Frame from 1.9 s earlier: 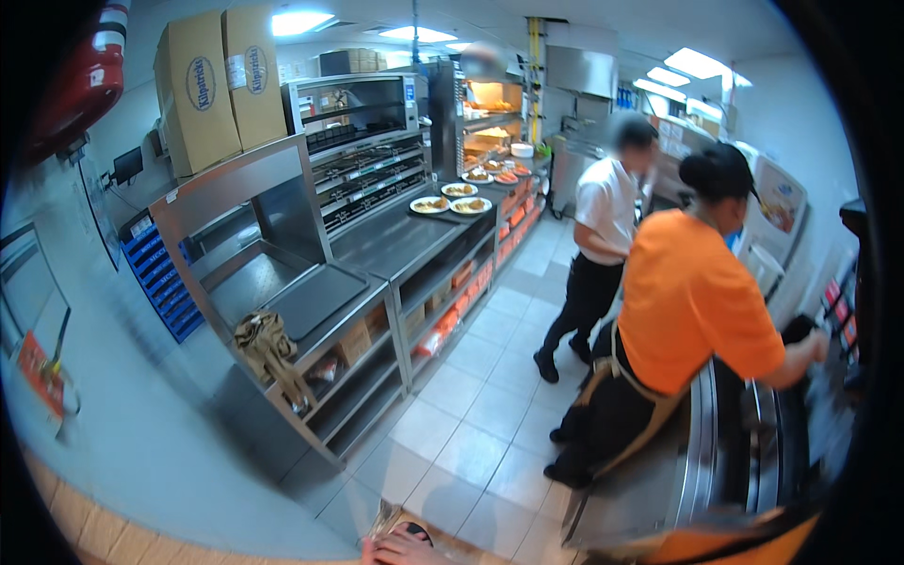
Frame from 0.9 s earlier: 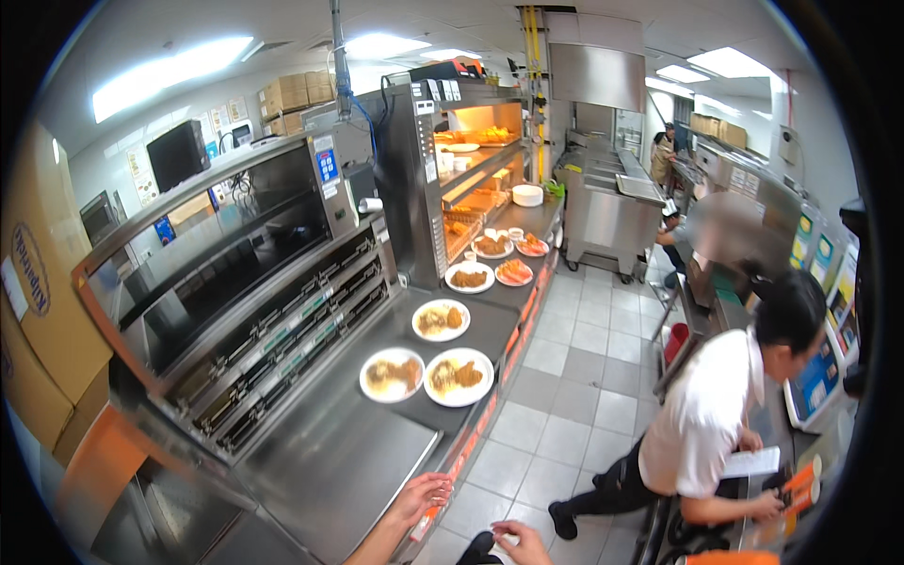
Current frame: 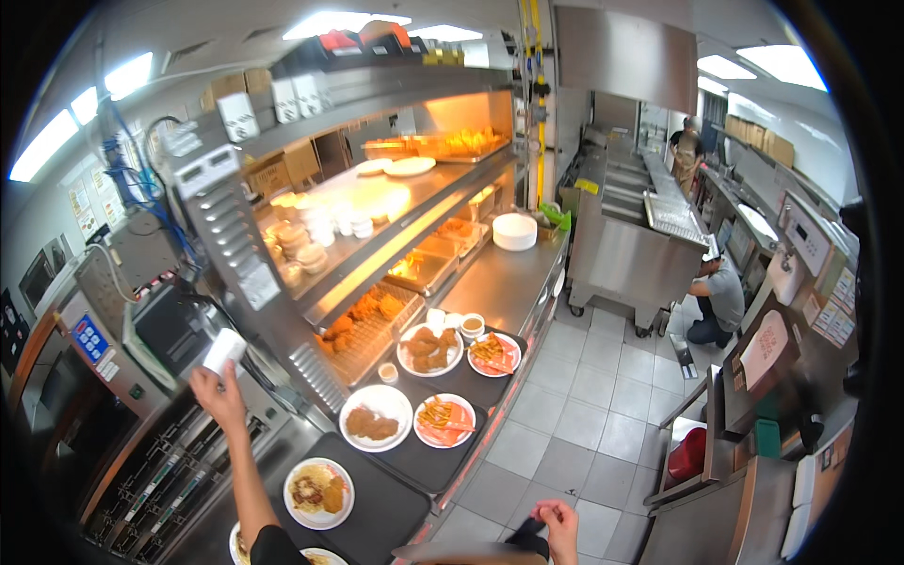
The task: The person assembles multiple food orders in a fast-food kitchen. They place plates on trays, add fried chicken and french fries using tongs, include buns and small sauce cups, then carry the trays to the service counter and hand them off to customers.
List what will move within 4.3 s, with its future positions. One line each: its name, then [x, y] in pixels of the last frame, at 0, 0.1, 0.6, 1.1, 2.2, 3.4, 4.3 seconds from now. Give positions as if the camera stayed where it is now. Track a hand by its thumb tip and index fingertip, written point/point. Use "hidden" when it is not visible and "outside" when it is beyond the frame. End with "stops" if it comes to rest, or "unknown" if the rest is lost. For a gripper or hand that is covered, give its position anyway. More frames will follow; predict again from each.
white paper order receipt: [223, 352] [309, 362] [534, 267] [523, 218] [470, 196] [462, 192] [462, 192]
left hand: [228, 364]/[222, 376] [305, 374]/[303, 369] [525, 271]/[519, 266] [509, 215]/[506, 214] [456, 200]/[456, 195] [567, 333]/[558, 340] [431, 520]/[424, 511]
right hand: [542, 505]/[537, 502] [557, 466]/[552, 465] [553, 273]/[554, 268] [534, 223]/[525, 220] [474, 204]/[460, 194] [516, 335]/[501, 333] [498, 354]/[484, 345]

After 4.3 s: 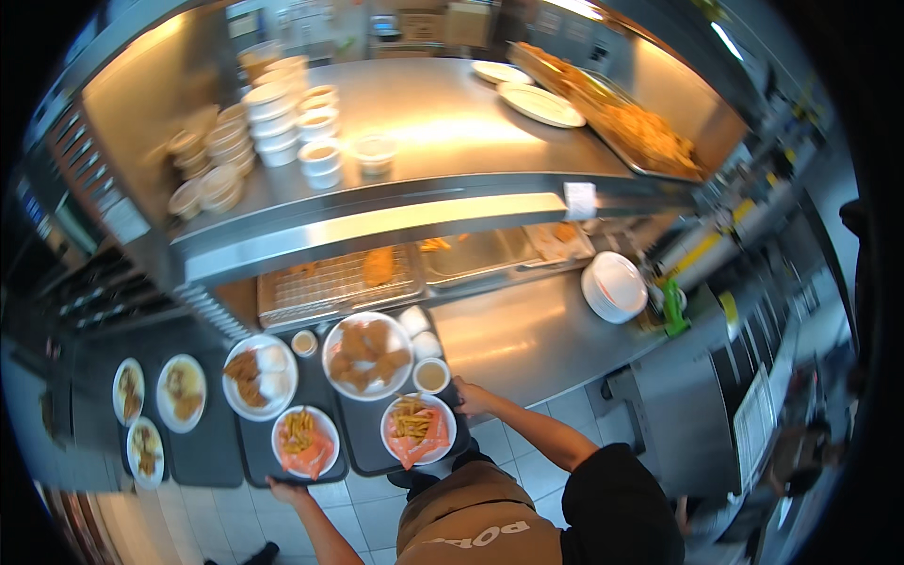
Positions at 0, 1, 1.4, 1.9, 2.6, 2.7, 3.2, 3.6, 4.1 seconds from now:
black tray with chicken-and-rice plate and fries: [287, 418] [237, 427] [232, 421] stops
black tray with large chicken plate, gravy and fries: [394, 393] [336, 407] [328, 406] stops
white Popeyes plate: [617, 284] [617, 284] [617, 284] [617, 284] [615, 286] [616, 285] [611, 313] [542, 382] [482, 370]
left hand: [267, 475]/[273, 461] [217, 483]/[224, 472] [425, 485]/[425, 485] [475, 459]/[469, 457] [590, 390]/[585, 379] [584, 426]/[578, 414] [570, 396]/[561, 392] [524, 407]/[522, 407] [515, 434]/[511, 427]
right hand: [456, 408]/[455, 384] [386, 431]/[389, 407] [568, 329]/[572, 320] [627, 286]/[627, 283] [621, 303]/[624, 306] [622, 302]/[624, 306] [610, 338]/[618, 331] [568, 389]/[566, 370] [558, 423]/[562, 425]

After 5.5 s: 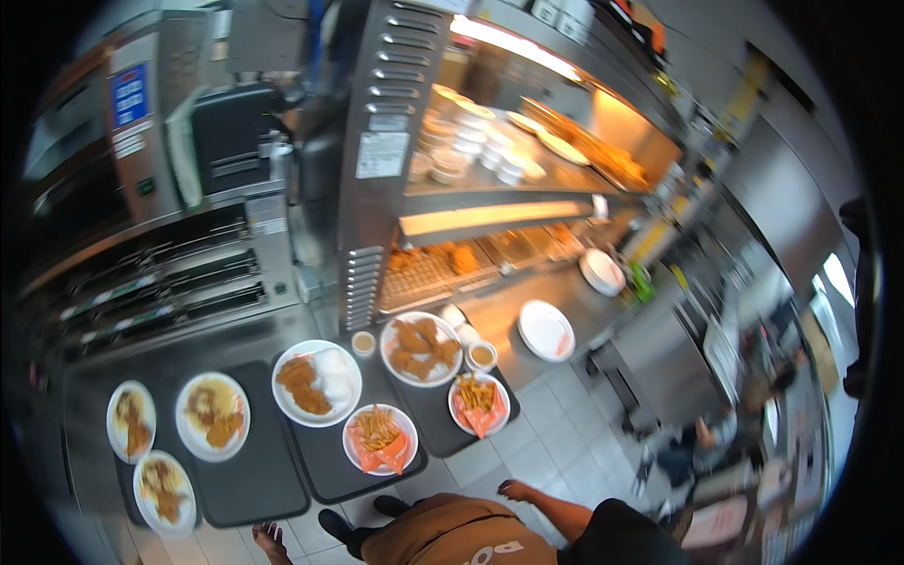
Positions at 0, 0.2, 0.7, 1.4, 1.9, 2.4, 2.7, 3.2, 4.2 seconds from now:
white Popeyes plate: [547, 331] [547, 331] [547, 331] [547, 331] [547, 331] [547, 331] [542, 325] [545, 318] [500, 316]
black serving tray: hidden hidden hidden [396, 536] [641, 438] [572, 395] [555, 431] [532, 363] [532, 328]
left hand: [257, 520]/[260, 518] [236, 497]/[240, 496] [230, 503]/[236, 501] [416, 556]/[412, 552] [585, 464]/[591, 457] [558, 426]/[553, 413] [572, 491]/[558, 493] [547, 411]/[537, 409] [565, 365]/[563, 368]
right hand: [495, 495]/[497, 494] [508, 551]/[513, 549] outside [534, 534]/[536, 533] [662, 420]/[675, 426] [578, 351]/[576, 345] [547, 335]/[542, 329] [550, 328]/[547, 324] [600, 264]/[599, 258]

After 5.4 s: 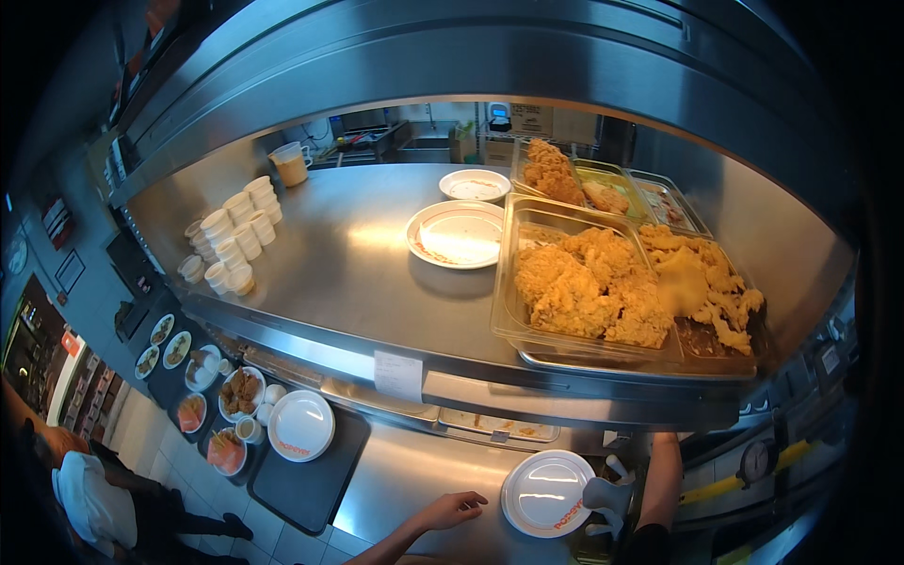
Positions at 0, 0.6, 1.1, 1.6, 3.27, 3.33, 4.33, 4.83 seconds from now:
white paper-wrapped bun: hidden [474, 472] [410, 487] [350, 429] stops
white paper-wrapped bun: hidden hidden [417, 511] [353, 453] [376, 464] [361, 467] [322, 478] [331, 474]
white paper-wrapped bun: hidden hidden hidden hidden [414, 520] [409, 519] [336, 455] [341, 446]
left hand: [480, 510]/[485, 501] [474, 488]/[472, 465] [393, 484]/[421, 481] [340, 419]/[350, 427] [386, 459]/[389, 445] [360, 460]/[373, 453] [321, 476]/[329, 473] [343, 489]/[334, 466]
right hand: [660, 411]/[673, 399] [471, 492]/[494, 460] [418, 521]/[415, 485] [668, 398]/[681, 391] [422, 530]/[424, 509] [408, 538]/[412, 510] [346, 468]/[342, 447] [361, 441]/[364, 426]

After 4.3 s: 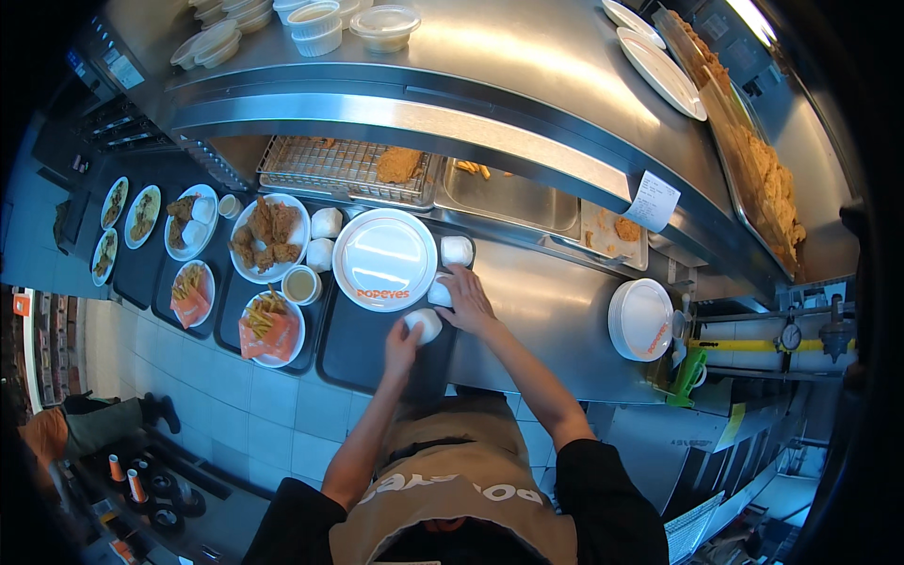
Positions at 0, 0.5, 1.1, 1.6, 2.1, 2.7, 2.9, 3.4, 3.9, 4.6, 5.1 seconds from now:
white paper-wrapped bun: [422, 326] [446, 318] [429, 311] [437, 308] [444, 306] stops
metal tongs with dark green handle: hidden hidden hidden hidden hidden [673, 384] [675, 411] [429, 265] [283, 146] [297, 134] [315, 233]
fried chicken drumstick: hidden hidden hidden hidden hidden hidden hidden hidden [319, 127] [327, 129] [367, 226]
left hand: [420, 323]/[416, 315] [455, 333]/[440, 306] [426, 324]/[411, 299] [433, 307]/[418, 304] [426, 329]/[411, 315] [610, 391]/[609, 383] [598, 421]/[595, 407] [445, 295]/[421, 277] [266, 169]/[264, 143] [278, 145]/[282, 123] [286, 254]/[297, 224]
right hand: [446, 305]/[444, 279] [470, 268]/[474, 248] [459, 255]/[461, 246] [482, 270]/[480, 260] [648, 394]/[654, 387] [676, 400]/[679, 399] [683, 443]/[686, 446] [513, 361]/[524, 344] [536, 328]/[551, 320] stops

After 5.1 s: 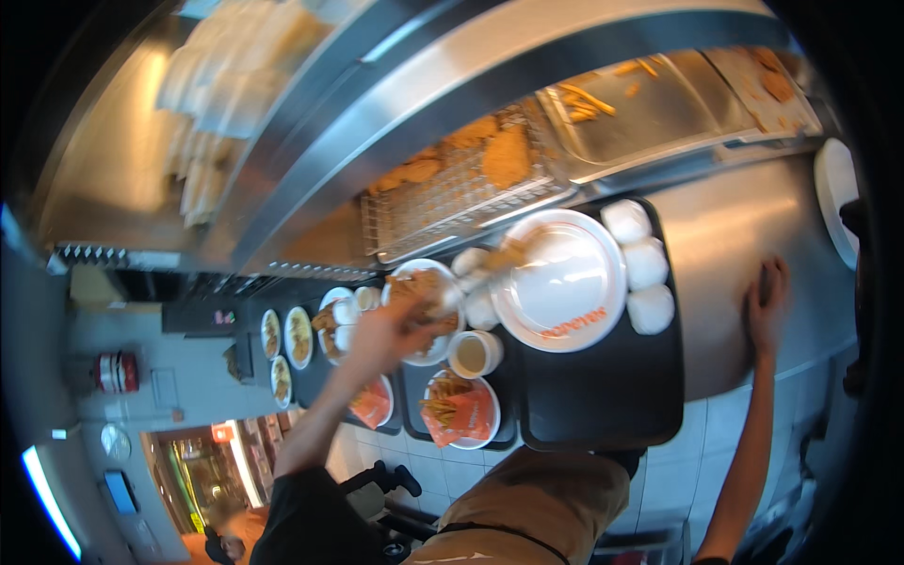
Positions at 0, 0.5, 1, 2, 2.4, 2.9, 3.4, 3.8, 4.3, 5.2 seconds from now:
metal tongs with dark green handle: [455, 294] [361, 203] [388, 201] [455, 197] [461, 181] [447, 188] [441, 181] [512, 296] [439, 148] [435, 124]
fried chicken drumstick: [508, 256] [601, 304] stops
large fried chicken piece: [506, 155] [506, 155] [506, 155] [506, 155] [506, 155] [506, 155] [484, 146] [579, 258] [564, 258] [564, 258]
left hand: [431, 334]/[428, 294] [359, 214]/[337, 186] [346, 195]/[334, 175] [453, 206]/[438, 201] [456, 191]/[456, 199] [438, 199]/[444, 201] [430, 207]/[440, 196] [506, 298]/[503, 314] [429, 179]/[408, 137] [426, 153]/[403, 128]

